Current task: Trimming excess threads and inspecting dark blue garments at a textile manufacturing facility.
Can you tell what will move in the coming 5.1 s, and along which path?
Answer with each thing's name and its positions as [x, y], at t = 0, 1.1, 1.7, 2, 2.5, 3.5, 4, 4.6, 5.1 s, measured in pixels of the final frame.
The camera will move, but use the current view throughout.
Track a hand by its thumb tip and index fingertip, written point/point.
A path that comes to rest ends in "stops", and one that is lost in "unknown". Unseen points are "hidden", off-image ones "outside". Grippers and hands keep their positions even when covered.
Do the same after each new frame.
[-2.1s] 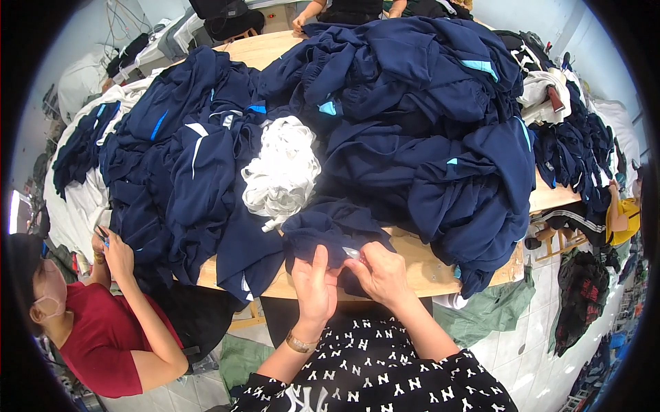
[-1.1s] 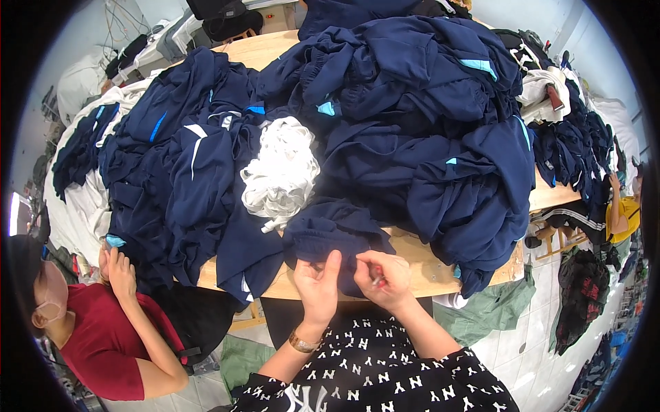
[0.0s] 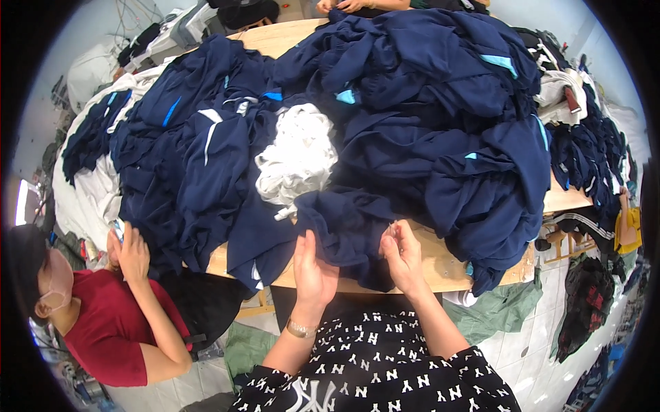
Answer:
navy blue shorts: [344, 229] [342, 232] [347, 226] [338, 228] [337, 225] [333, 234] [333, 228] [332, 227] [331, 240]
red thread snips: [392, 231] [404, 233] [365, 257] [384, 221] [354, 230] [353, 243] [340, 259] [337, 261] [357, 227]
left hand: [305, 234]/[319, 219] [287, 227]/[300, 221] [331, 251]/[324, 239] [307, 240]/[316, 232] [336, 260]/[331, 257] [311, 263]/[312, 261] [312, 260]/[311, 259] [314, 265]/[315, 262] [291, 258]/[290, 260]
right hand: [375, 239]/[385, 241] [374, 242]/[395, 238] [353, 257]/[368, 249] [356, 244]/[375, 240] [345, 256]/[354, 248] [343, 258]/[352, 246] [339, 269]/[357, 256] [337, 270]/[355, 256] [357, 238]/[364, 234]

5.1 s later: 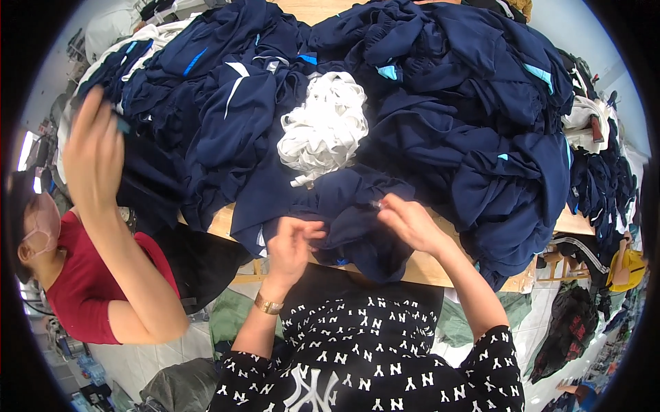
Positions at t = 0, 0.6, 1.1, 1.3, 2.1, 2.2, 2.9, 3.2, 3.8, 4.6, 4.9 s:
navy blue shorts: [351, 214] [355, 205] [357, 207] [357, 208] [362, 211] [363, 211] [364, 206] stops
red thread snips: [379, 205] [349, 255] [399, 208] [388, 207] [387, 223] [385, 224] [365, 244] [365, 243] [375, 244] [391, 227] [392, 221]
left hand: [306, 227]/[304, 228] [342, 261]/[342, 271] [345, 245]/[348, 234] [342, 240]/[345, 233] [347, 249]/[358, 246] [346, 247]/[356, 245] [346, 238]/[348, 233] [346, 239]/[348, 234] [339, 250]/[336, 243] [364, 249]/[367, 242] [357, 242]/[358, 239]
right hand: [379, 216]/[385, 213] [358, 247]/[358, 240] [375, 220]/[389, 215] [374, 219]/[383, 210] [383, 230]/[394, 233] [381, 233]/[392, 236] [364, 251]/[380, 245] [363, 251]/[379, 243] [366, 255]/[381, 239] [371, 253]/[389, 248] [381, 231]/[386, 228]

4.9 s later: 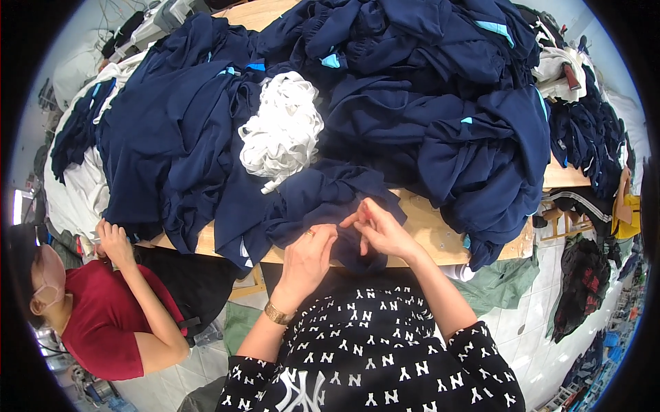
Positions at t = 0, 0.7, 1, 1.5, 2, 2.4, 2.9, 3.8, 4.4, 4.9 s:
navy blue shorts: [328, 201] [336, 202] [336, 202] [338, 204] [337, 213] [333, 215] [335, 203] [335, 214] [362, 225] [359, 219]
red thread snips: [364, 210] [354, 234] [351, 235] [372, 218] [410, 219] [396, 227] [420, 196] [396, 189] [402, 175] [404, 169]
left hand: [332, 238]/[331, 234] [326, 229]/[325, 227] [327, 229]/[326, 227] [327, 239]/[328, 226] [279, 228]/[281, 229] [351, 264]/[353, 278] [292, 228]/[314, 207] [326, 257]/[344, 240] [352, 221]/[342, 183] [336, 196]/[327, 165]
right hand: [355, 222]/[360, 218] [353, 243]/[370, 236] [349, 243]/[368, 237] [357, 235]/[372, 222] [392, 222]/[401, 218] [379, 244]/[395, 230] [397, 216]/[406, 204] [374, 201]/[389, 198] [378, 187]/[392, 189] [373, 187]/[392, 186]

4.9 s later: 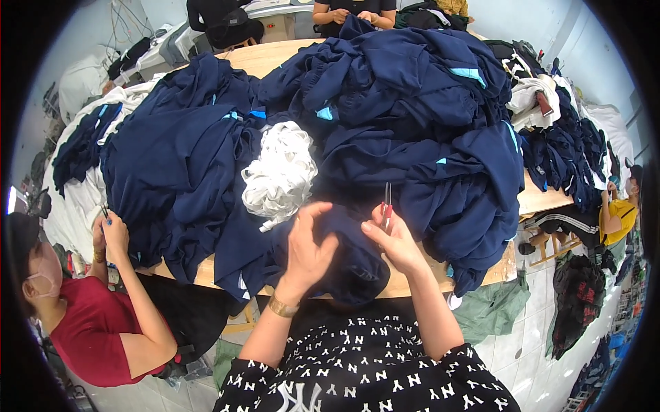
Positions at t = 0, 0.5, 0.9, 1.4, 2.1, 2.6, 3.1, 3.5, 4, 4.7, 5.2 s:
navy blue shorts: [349, 252] [344, 246] [361, 244] [360, 237] [344, 224] [341, 226] [336, 227] [351, 226] [327, 218] [335, 257] [331, 259]
red thread snips: [387, 208] [419, 187] [421, 183] [438, 181] [447, 168] [442, 169] [441, 171] [438, 183] [429, 253] [379, 241] [363, 264]
left hand: [328, 232]/[321, 206] [316, 222]/[309, 203] [366, 230]/[357, 196] [302, 258]/[283, 260] [259, 228]/[286, 219] [254, 241]/[274, 224] [246, 239]/[270, 222] [338, 270]/[361, 276] [355, 243]/[354, 231] [334, 249]/[333, 242] [336, 232]/[337, 231]
right hand: [360, 224]/[377, 223] [393, 193]/[406, 199] [406, 196]/[407, 190] [439, 186]/[433, 179] [446, 174]/[440, 165] [438, 176]/[433, 165] [437, 182]/[430, 168] [431, 192]/[426, 177] [405, 243]/[420, 247] [351, 247]/[369, 236] [343, 250]/[360, 253]

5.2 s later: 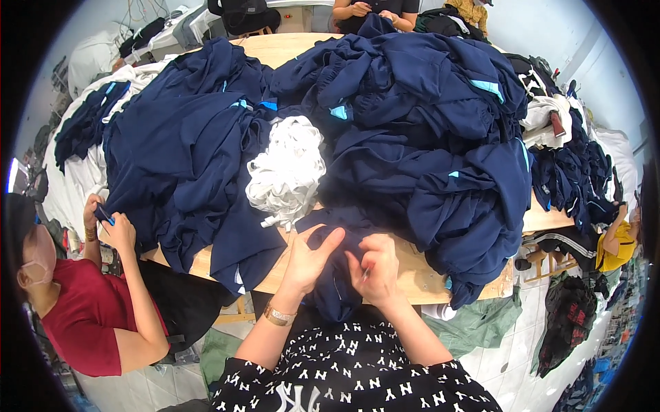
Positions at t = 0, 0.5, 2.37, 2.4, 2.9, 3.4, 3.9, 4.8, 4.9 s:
navy blue shorts: [335, 263] [342, 267] [348, 272] [349, 272] [351, 272] [350, 271] [345, 279] [341, 268] [340, 269]
red thread snips: [367, 271] [391, 244] [381, 236] [378, 239] [378, 216] [376, 217] [361, 251] [381, 249] [380, 252]
left hand: [344, 236]/[345, 234] [344, 250]/[343, 236] [352, 261]/[348, 246] [354, 262]/[349, 246] [355, 262]/[340, 241] [348, 258]/[335, 240] [346, 270]/[330, 229] [339, 260]/[338, 252] [336, 255]/[335, 252]
right hand: [348, 254]/[366, 260] [366, 238]/[382, 238] [366, 251]/[375, 236] [361, 251]/[369, 234] [359, 230]/[360, 231] [357, 232]/[356, 232] [358, 264]/[377, 252] [357, 266]/[366, 253] [357, 268]/[368, 254]

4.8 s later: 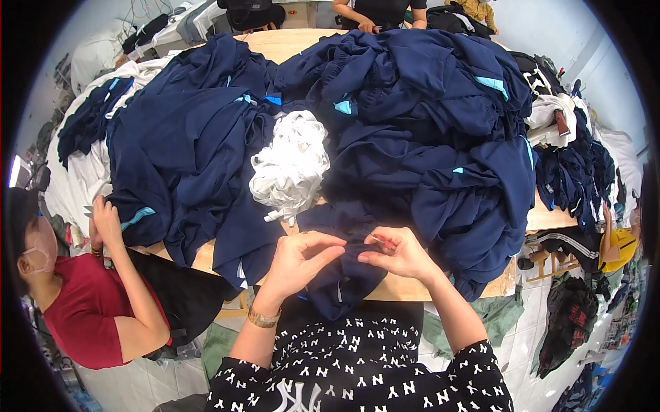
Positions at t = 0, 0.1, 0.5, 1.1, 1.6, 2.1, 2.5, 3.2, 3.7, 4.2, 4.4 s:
navy blue shorts: [342, 263] [341, 264] [348, 259] [349, 253] [344, 259] [349, 254] [331, 233] [327, 238] [323, 241] [322, 240] [330, 237]
red thread snips: [383, 244] [381, 247] [377, 257] [366, 255] [376, 234] [400, 221] [394, 192] [392, 235] [364, 225] [372, 208] [401, 191]
left hand: [340, 255]/[340, 246] [337, 249]/[336, 247] [334, 246]/[334, 252] [338, 250]/[338, 254] [314, 227]/[318, 233] [339, 267]/[330, 247] [294, 206]/[279, 215] [270, 205]/[284, 217] [267, 212]/[264, 210] [282, 229]/[274, 214] [273, 225]/[274, 215]
right hand: [358, 260]/[368, 248] [358, 263]/[369, 249] [365, 266]/[375, 250] [361, 267]/[389, 256] [360, 264]/[379, 236] [369, 228]/[390, 220] [354, 203]/[379, 196] [373, 226]/[388, 229] [346, 238]/[363, 224] [363, 214]/[373, 211] [375, 202]/[387, 206]

